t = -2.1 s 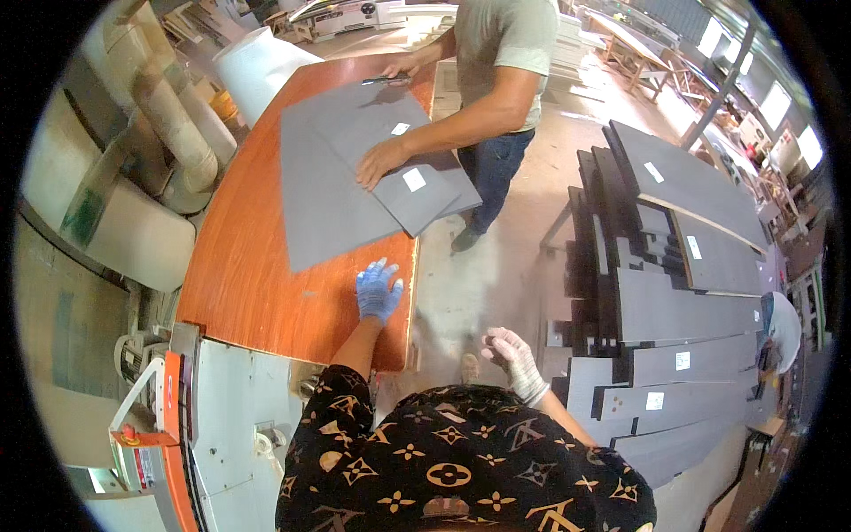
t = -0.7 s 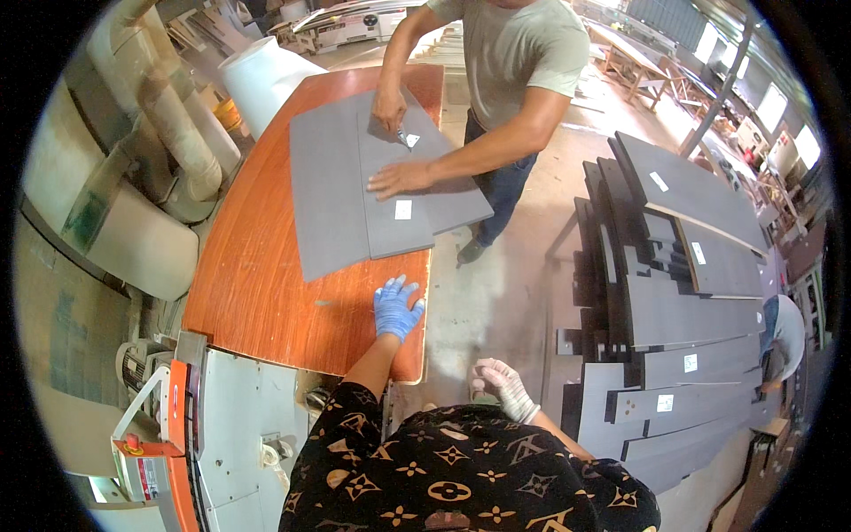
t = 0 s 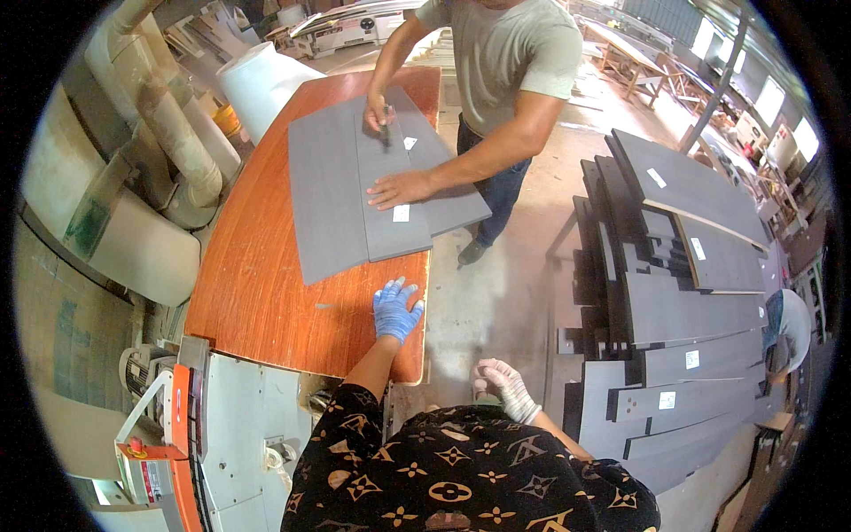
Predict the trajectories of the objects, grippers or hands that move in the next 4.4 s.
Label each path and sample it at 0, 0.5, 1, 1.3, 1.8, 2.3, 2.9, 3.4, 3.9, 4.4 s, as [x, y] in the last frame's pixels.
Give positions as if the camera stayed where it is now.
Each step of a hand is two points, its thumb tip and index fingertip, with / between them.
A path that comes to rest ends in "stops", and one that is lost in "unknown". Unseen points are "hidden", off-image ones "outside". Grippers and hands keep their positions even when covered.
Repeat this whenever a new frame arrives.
utility knife: [384, 130] [384, 130] [384, 130] [384, 130] [384, 130] [384, 130] [395, 184] [459, 228] [447, 223] [444, 221]
left hand: [420, 304]/[414, 286] [420, 304]/[414, 287] [421, 304]/[413, 287] [417, 295]/[401, 274] [398, 254]/[386, 236] [396, 263]/[388, 244] [400, 267]/[392, 243] [401, 225]/[384, 209] stops
right hand: [487, 368]/[481, 365] [488, 369]/[482, 366] [488, 369]/[481, 367] [488, 368]/[481, 366] [480, 344]/[476, 341] [436, 264]/[440, 244] [403, 228]/[404, 216] [454, 282]/[452, 261] [444, 270]/[449, 247] [447, 267]/[447, 246]

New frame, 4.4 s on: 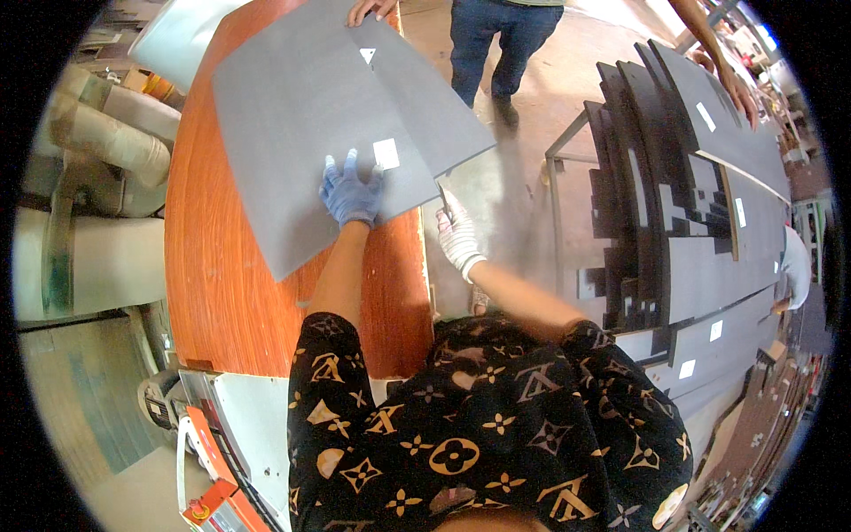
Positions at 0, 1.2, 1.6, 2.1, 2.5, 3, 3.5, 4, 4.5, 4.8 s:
utility knife: [447, 206] [444, 195] [447, 192] [457, 210] [458, 201] [451, 205] [482, 186] [476, 172] [549, 177] [513, 153]
narrow gray panel: [355, 125] [365, 108] [362, 106] [377, 122] [376, 121] [379, 117] [374, 122] [374, 91] [360, 37] [317, 0]
large gray panel: [303, 141] [303, 141] [303, 141] [303, 141] [303, 141] [303, 141] [303, 141] [303, 141] [303, 141] [335, 131]
left hand: [378, 170]/[350, 151] [384, 179]/[355, 156] [382, 180]/[353, 155] [388, 160]/[355, 135] [387, 166]/[355, 140] [389, 166]/[358, 136] [389, 166]/[361, 139] [446, 199]/[436, 159] [417, 102]/[400, 76] [463, 178]/[453, 142]
right hand: [445, 212]/[442, 188] [431, 204]/[431, 204] [437, 206]/[436, 200] [442, 232]/[443, 223] [455, 217]/[455, 210] [432, 226]/[430, 216] [456, 210]/[455, 202] [449, 173]/[446, 176] [518, 178]/[515, 181] [480, 134]/[477, 137]

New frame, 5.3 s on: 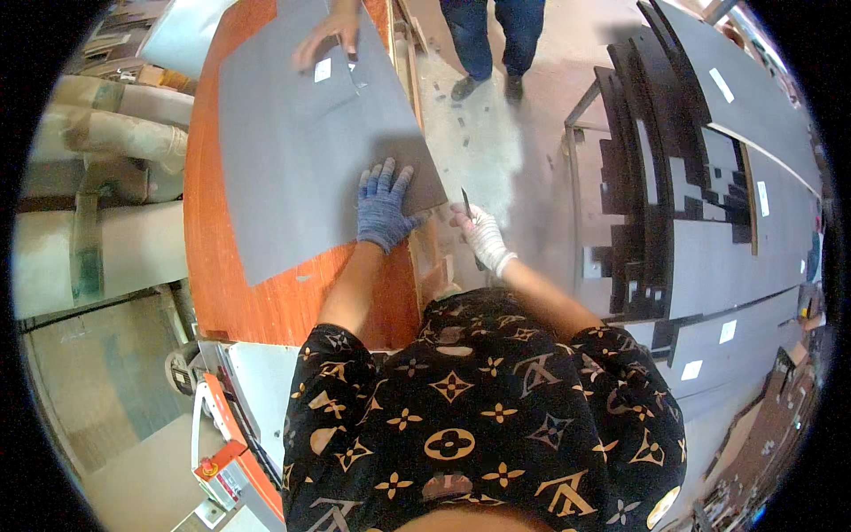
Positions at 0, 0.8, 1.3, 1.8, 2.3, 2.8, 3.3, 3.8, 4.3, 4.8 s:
utility knife: [471, 221] [457, 210] [456, 214] [453, 215] [453, 214] [460, 218] [458, 218] [451, 217] stops
large gray panel: [319, 153] [320, 145] [322, 132] stops
left hand: [423, 214]/[409, 167] [428, 210]/[411, 166] [391, 193]/[374, 160] stops
right hand: [453, 214]/[451, 202] [449, 212]/[448, 194] [448, 212]/[446, 209] [447, 214]/[445, 200] [447, 213]/[444, 197] [451, 224]/[447, 226] [453, 219]/[452, 203] [450, 216]/[448, 200] stops

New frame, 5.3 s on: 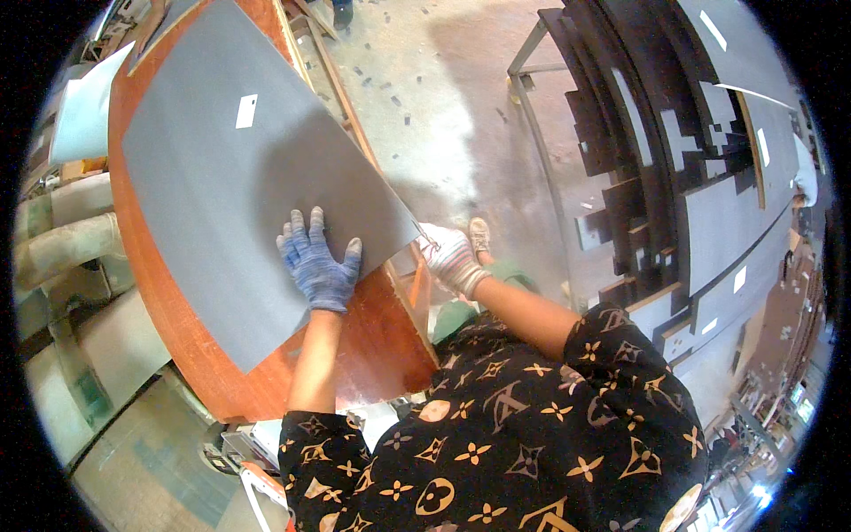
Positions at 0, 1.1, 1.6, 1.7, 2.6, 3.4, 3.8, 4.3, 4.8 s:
utility knife: [428, 238] [425, 220] [422, 223] [420, 220] [432, 207] [426, 206] [417, 220] [408, 201] [410, 195]
right hand: [421, 238]/[412, 226] [421, 204]/[414, 198] [410, 230]/[400, 213] [412, 218]/[401, 206] [419, 198]/[404, 192] [418, 193]/[410, 187] [398, 221]/[390, 210] [401, 193]/[391, 194] [400, 187]/[396, 187]

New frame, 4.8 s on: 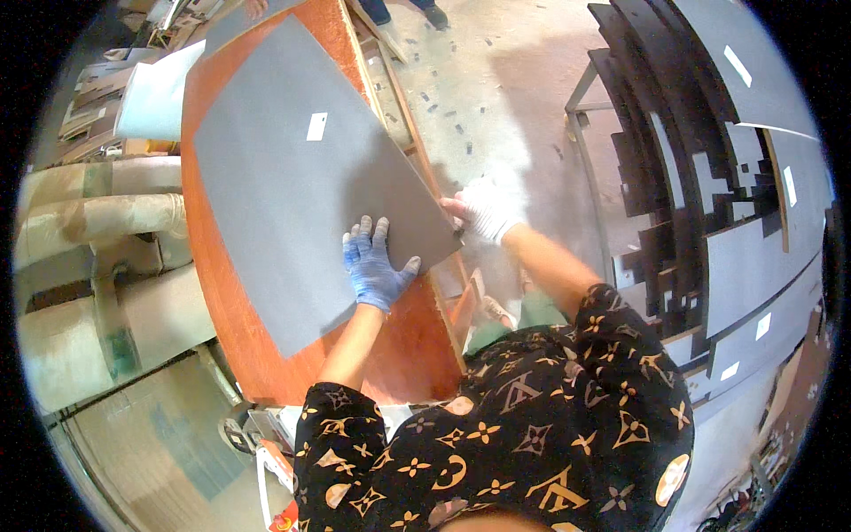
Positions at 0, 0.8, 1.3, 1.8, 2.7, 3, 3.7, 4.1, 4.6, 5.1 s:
utility knife: [461, 219] [446, 299] [288, 456] hidden hidden hidden hidden hidden hidden hidden
narrow gray panel: [242, 21] [242, 21] [242, 21] [242, 21] [414, 319] [385, 428] [521, 466] [691, 411] [731, 375] [733, 366]
left hand: [411, 263]/[381, 223] [466, 321]/[471, 310] [278, 445]/[279, 444] [262, 452]/[263, 448] [361, 348]/[369, 321] [359, 405]/[358, 375] [341, 407]/[353, 385] [588, 343]/[601, 319] [640, 349]/[645, 314] [317, 406]/[305, 404]
right hand: [453, 211]/[450, 211] [443, 323]/[428, 281] [452, 355]/[436, 335] [452, 330]/[445, 301] [448, 300]/[444, 240] [434, 378]/[425, 343] [536, 431]/[539, 379] [745, 379]/[739, 381] [753, 355]/[760, 335] [713, 443]/[729, 423]

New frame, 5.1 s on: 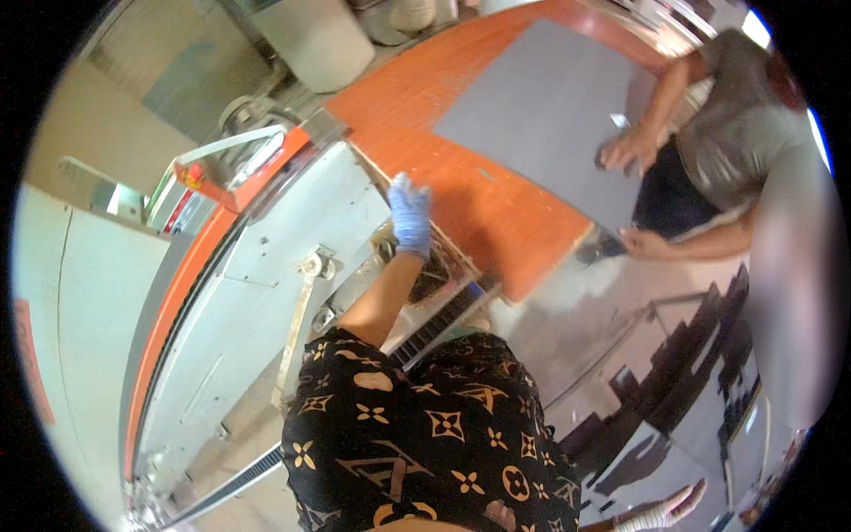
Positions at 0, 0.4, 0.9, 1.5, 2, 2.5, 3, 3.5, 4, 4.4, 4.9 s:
utility knife: hidden hidden [339, 142] hidden hidden [581, 488] [594, 473] [593, 474] [599, 473] [597, 469] [597, 476]
left hand: [426, 182]/[407, 169] [295, 147]/[278, 144] [351, 147]/[339, 136] [607, 501]/[606, 514] [641, 499]/[639, 497] [641, 495]/[646, 492] [633, 502]/[638, 500] [634, 505]/[640, 499] [637, 503]/[644, 495] stops
right hand: [689, 490]/[698, 486] [730, 436]/[739, 422] [700, 445]/[712, 429] [586, 501]/[620, 502] [584, 503]/[579, 495] [592, 475]/[587, 480] [590, 467]/[599, 480] [590, 467]/[597, 482] [601, 466]/[606, 478] [601, 465]/[604, 470] [589, 475]/[591, 479]

